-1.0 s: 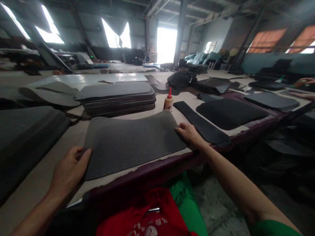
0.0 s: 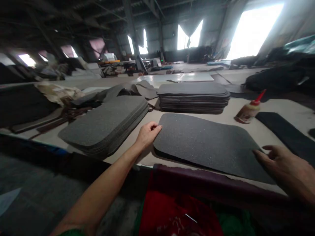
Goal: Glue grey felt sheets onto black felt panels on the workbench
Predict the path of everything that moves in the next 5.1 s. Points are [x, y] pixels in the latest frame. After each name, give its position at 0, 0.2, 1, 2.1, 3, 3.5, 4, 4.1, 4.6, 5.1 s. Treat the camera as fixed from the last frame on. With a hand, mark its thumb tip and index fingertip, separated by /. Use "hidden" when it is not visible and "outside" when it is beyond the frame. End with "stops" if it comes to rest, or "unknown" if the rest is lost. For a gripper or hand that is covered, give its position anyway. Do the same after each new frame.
grey felt sheet: [207, 144] [206, 144] [203, 144] [205, 142] [205, 142] [205, 142] [205, 142] [205, 142] [205, 142] [213, 153]
left hand: [161, 127]/[159, 131] [160, 132]/[158, 137] [164, 129]/[163, 127] [192, 143]/[194, 135] [189, 127]/[187, 119] [217, 147]/[222, 137] [197, 128]/[195, 120] [186, 126]/[183, 119] [167, 155]/[170, 138] [157, 166]/[173, 160]
right hand: [254, 150]/[260, 150] [254, 150]/[259, 151] [248, 139]/[251, 139] [229, 148]/[229, 137] [229, 150]/[230, 138] [229, 150]/[229, 139] [229, 147]/[233, 138] [230, 147]/[235, 137] [233, 173]/[230, 151] [278, 194]/[255, 172]

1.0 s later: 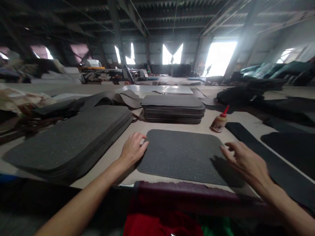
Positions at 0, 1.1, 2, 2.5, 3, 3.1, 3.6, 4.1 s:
grey felt sheet: [185, 156] [186, 154] [186, 154] [186, 154] [186, 154] [186, 154] [186, 154] [192, 165]
left hand: [147, 142]/[147, 140] [175, 155]/[177, 147] [172, 138]/[170, 130] [197, 157]/[201, 147] [180, 139]/[178, 131] [169, 138]/[168, 131] [150, 171]/[154, 151] [139, 185]/[156, 176]
right hand: [221, 149]/[224, 148] [208, 157]/[208, 147] [208, 159]/[208, 148] [208, 159]/[208, 148] [208, 157]/[211, 147] [209, 156]/[212, 147] [212, 183]/[208, 161] [247, 199]/[228, 180]

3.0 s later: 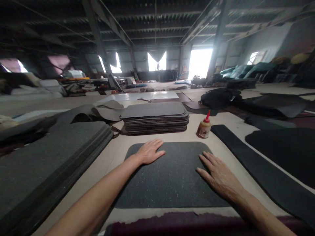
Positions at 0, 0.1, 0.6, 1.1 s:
grey felt sheet: [170, 174] [170, 174] [170, 174] [174, 193]
left hand: [165, 152]/[164, 142] [154, 152]/[153, 142] [130, 202]/[135, 174] [110, 231]/[133, 213]
right hand: [197, 169]/[199, 156] [197, 168]/[200, 155] [202, 205]/[197, 175] [242, 222]/[218, 202]

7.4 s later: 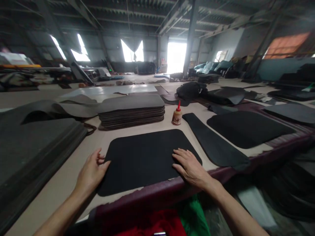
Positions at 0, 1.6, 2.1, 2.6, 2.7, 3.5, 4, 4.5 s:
glue bottle with red nozzle: [177, 116] [163, 130] [149, 150] [129, 169] [127, 170] [113, 159] [119, 137] [148, 127]
right hand: [174, 165]/[171, 156] [164, 138]/[165, 131] [151, 156]/[155, 144] [132, 170]/[135, 158] [130, 172]/[132, 161] [117, 162]/[116, 153] [120, 139]/[122, 133] [148, 129]/[149, 123]

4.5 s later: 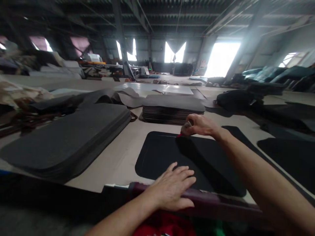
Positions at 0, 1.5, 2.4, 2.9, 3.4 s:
glue bottle with red nozzle: [187, 128] [288, 197] [280, 203] [215, 175] [168, 162]
left hand: [196, 209]/[198, 182] [192, 200]/[197, 180] [191, 201]/[196, 180] [150, 157]/[153, 149] [134, 159]/[141, 153]
right hand: [187, 130]/[189, 125] [283, 202]/[287, 192] [287, 212]/[287, 196] [221, 183]/[219, 168] [168, 167]/[170, 156]

